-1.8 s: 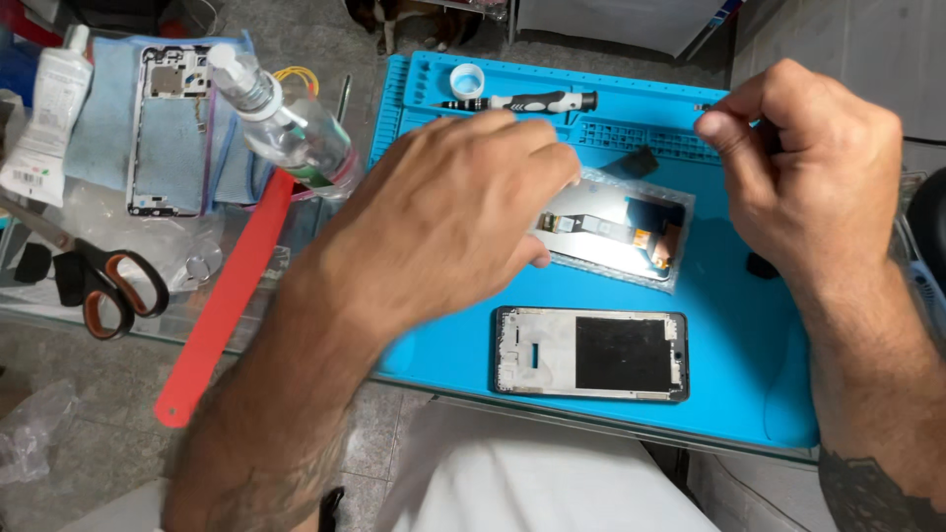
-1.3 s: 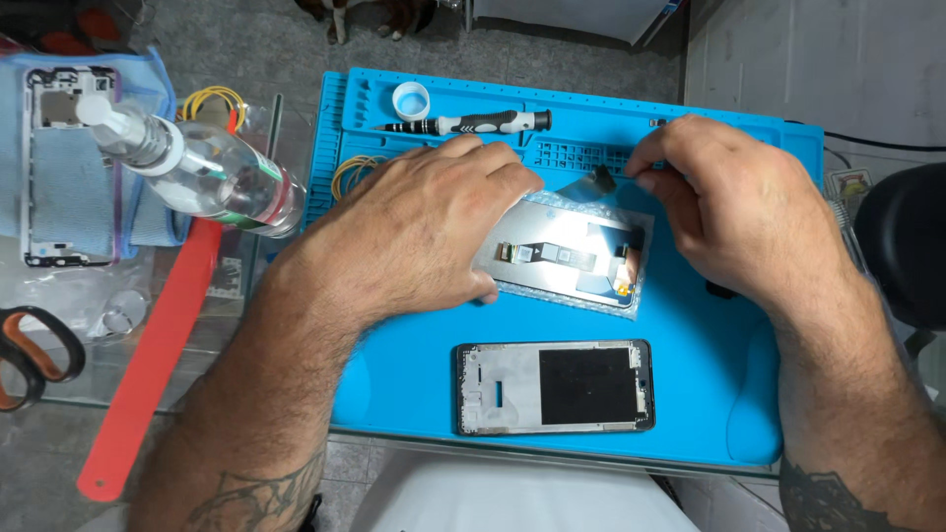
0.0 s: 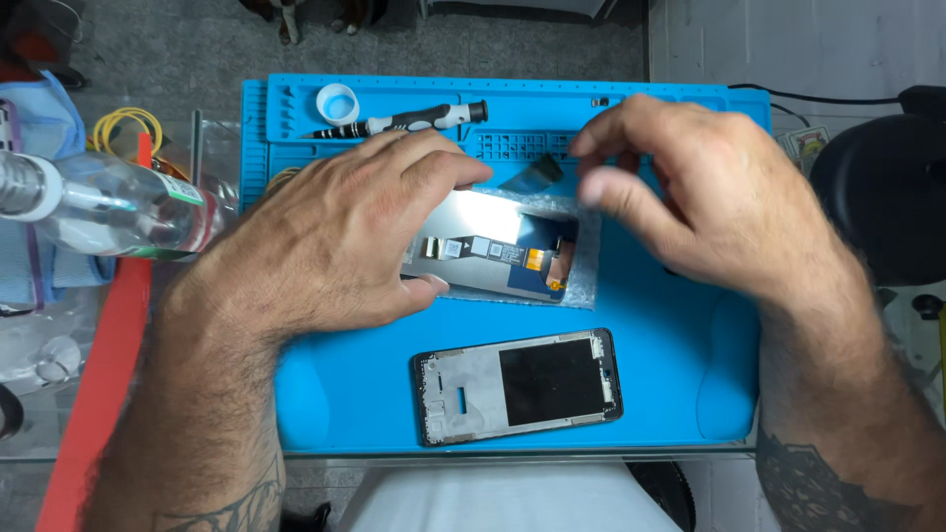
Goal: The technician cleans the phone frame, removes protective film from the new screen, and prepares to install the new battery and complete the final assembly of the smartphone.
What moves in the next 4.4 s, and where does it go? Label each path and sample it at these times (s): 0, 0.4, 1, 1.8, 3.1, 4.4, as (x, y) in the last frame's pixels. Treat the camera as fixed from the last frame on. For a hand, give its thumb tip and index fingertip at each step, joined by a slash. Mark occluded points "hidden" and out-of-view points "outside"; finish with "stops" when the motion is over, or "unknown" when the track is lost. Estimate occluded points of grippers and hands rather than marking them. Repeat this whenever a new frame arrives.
replacement phone screen with flex cable: (485, 245) (476, 191) (436, 159) (391, 174) (412, 185) (442, 192)
left hand: (437, 295)/(481, 181) (445, 260)/(455, 102) (429, 198)/(470, 54) (245, 49)/(453, 85) (328, 83)/(494, 115) (481, 205)/(523, 141)
right hand: (588, 205)/(581, 158) (527, 276)/(539, 154) (476, 321)/(538, 163) (490, 296)/(506, 272) (495, 317)/(483, 302) (500, 331)/(502, 317)

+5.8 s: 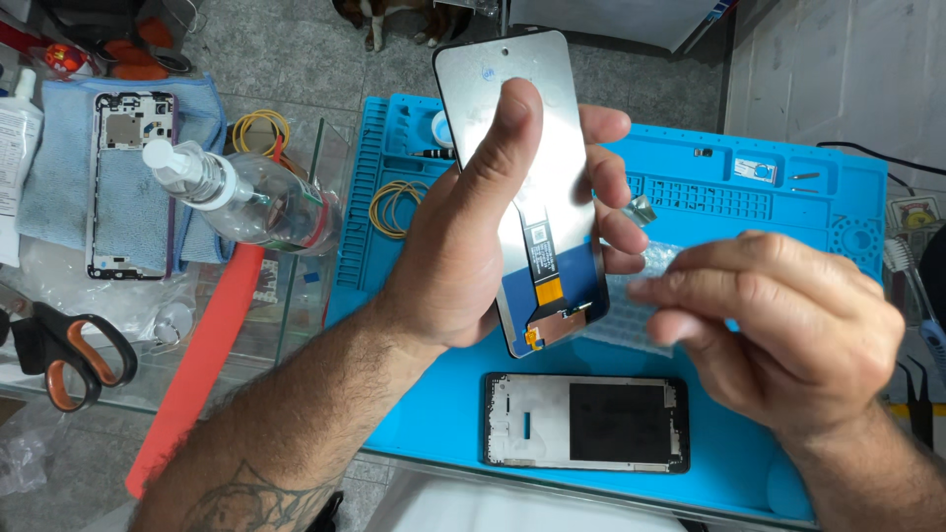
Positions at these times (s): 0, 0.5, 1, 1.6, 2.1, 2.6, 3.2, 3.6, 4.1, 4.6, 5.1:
replacement phone screen with flex cable: (529, 195) (535, 193) (534, 195) (652, 242) (556, 200) (568, 212) (585, 204) (583, 205) (599, 220) (603, 220) (592, 213)
left hand: (510, 108)/(627, 136) (514, 138)/(641, 143) (483, 123)/(634, 140) (653, 364)/(697, 201) (505, 159)/(649, 140) (531, 194)/(655, 170) (584, 249)/(651, 229) (585, 254)/(655, 205) (614, 293)/(670, 179) (617, 294)/(669, 179) (597, 289)/(660, 208)
right hand: (645, 328)/(643, 292) (761, 240)/(724, 259) (714, 251)/(693, 280) (634, 330)/(648, 267) (625, 428)/(588, 385) (635, 280)/(673, 297) (625, 293)/(642, 320) (625, 294)/(643, 320) (623, 302)/(627, 312) (620, 297)/(621, 312) (633, 289)/(653, 323)

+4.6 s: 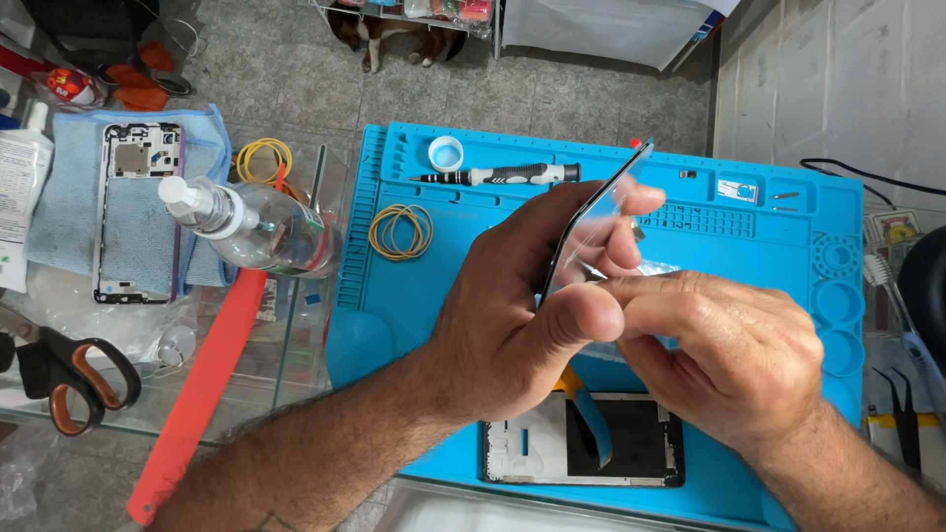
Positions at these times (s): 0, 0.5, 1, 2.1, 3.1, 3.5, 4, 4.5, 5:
replacement phone screen with flex cable: (585, 245) (575, 239) (585, 248) (554, 226) (570, 309) (568, 309) (535, 302) stops
left hand: (595, 317)/(648, 204) (577, 312)/(640, 232) (590, 328)/(648, 206) (561, 289)/(625, 203) (530, 311)/(497, 238) (534, 368)/(564, 253) (587, 349)/(585, 323) (641, 354)/(626, 293) (643, 312)/(641, 311)
right hand: (608, 314)/(609, 329) (620, 306)/(639, 338) (615, 310)/(613, 332) (641, 294)/(648, 300) (660, 354)/(680, 360) (712, 367)/(724, 357) (705, 371)/(711, 345) (682, 342)/(682, 336) (667, 350)/(671, 328)

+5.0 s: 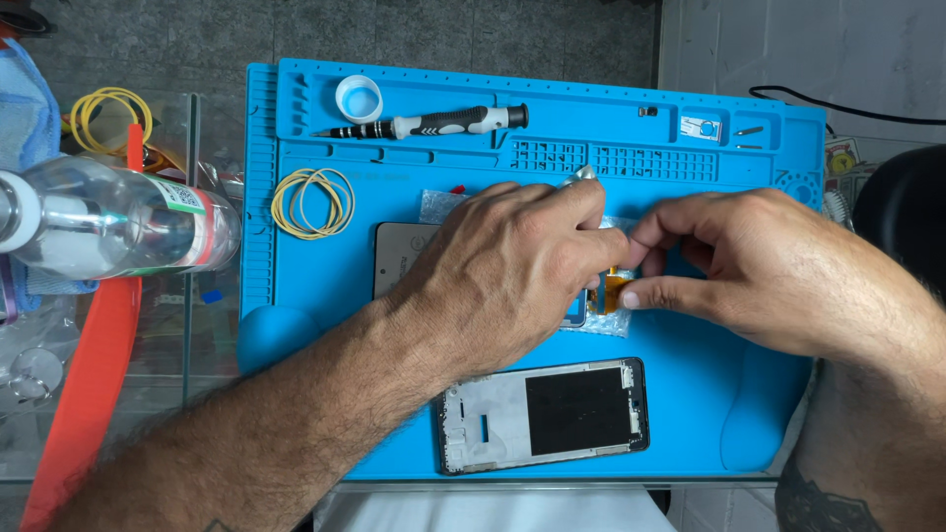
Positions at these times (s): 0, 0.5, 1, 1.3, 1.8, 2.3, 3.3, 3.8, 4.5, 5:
left hand: (603, 276)/(601, 275) (604, 262)/(607, 264) (634, 274)/(624, 275) (637, 276)/(622, 278) (618, 258)/(617, 273) (624, 280)/(634, 283) (609, 284)/(611, 275) (601, 282)/(608, 257) (602, 272)/(606, 278) (588, 270)/(616, 275)
right hand: (628, 312)/(631, 287) (637, 304)/(630, 271) (641, 300)/(647, 267) (646, 297)/(648, 262) (629, 301)/(644, 267) (631, 296)/(643, 262) (626, 303)/(630, 248) (625, 301)/(644, 267) (622, 306)/(620, 263) (620, 304)/(642, 265)

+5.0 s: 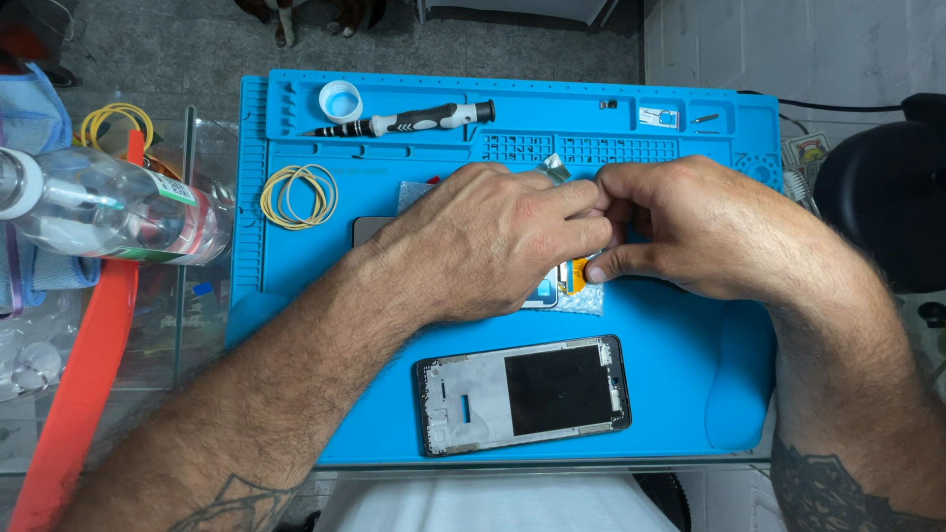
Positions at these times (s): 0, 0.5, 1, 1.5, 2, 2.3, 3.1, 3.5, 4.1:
left hand: (557, 252)/(582, 254) (569, 266)/(597, 260) (570, 272)/(594, 252) (560, 258)/(575, 258) (572, 260)/(589, 256) (555, 269)/(587, 240) (569, 304)/(555, 245) (561, 237)/(576, 243) (588, 242)/(574, 251)
right hand: (593, 288)/(612, 250) (592, 286)/(590, 237) (591, 287)/(586, 233) (592, 289)/(599, 242) (596, 279)/(596, 238) (591, 287)/(596, 239) (589, 266)/(582, 284) (591, 263)/(569, 268) (601, 262)/(598, 277)

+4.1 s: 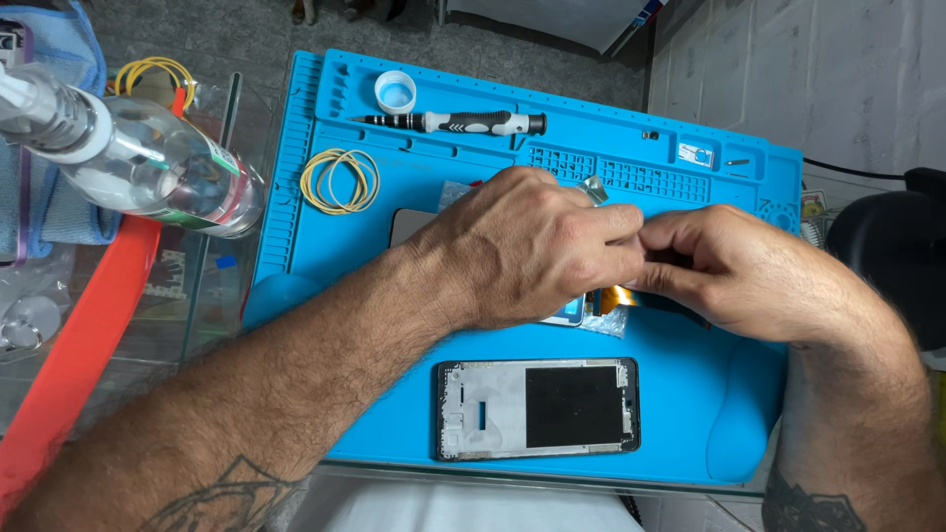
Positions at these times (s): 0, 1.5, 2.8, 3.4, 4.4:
left hand: (633, 263)/(616, 270) (584, 294)/(574, 284) (391, 207)/(397, 209) (393, 159)/(365, 155) outside/(281, 494)
right hand: (630, 284)/(623, 298) (615, 284)/(614, 305) (624, 259)/(621, 285) (607, 249)/(626, 246) (619, 240)/(597, 236)

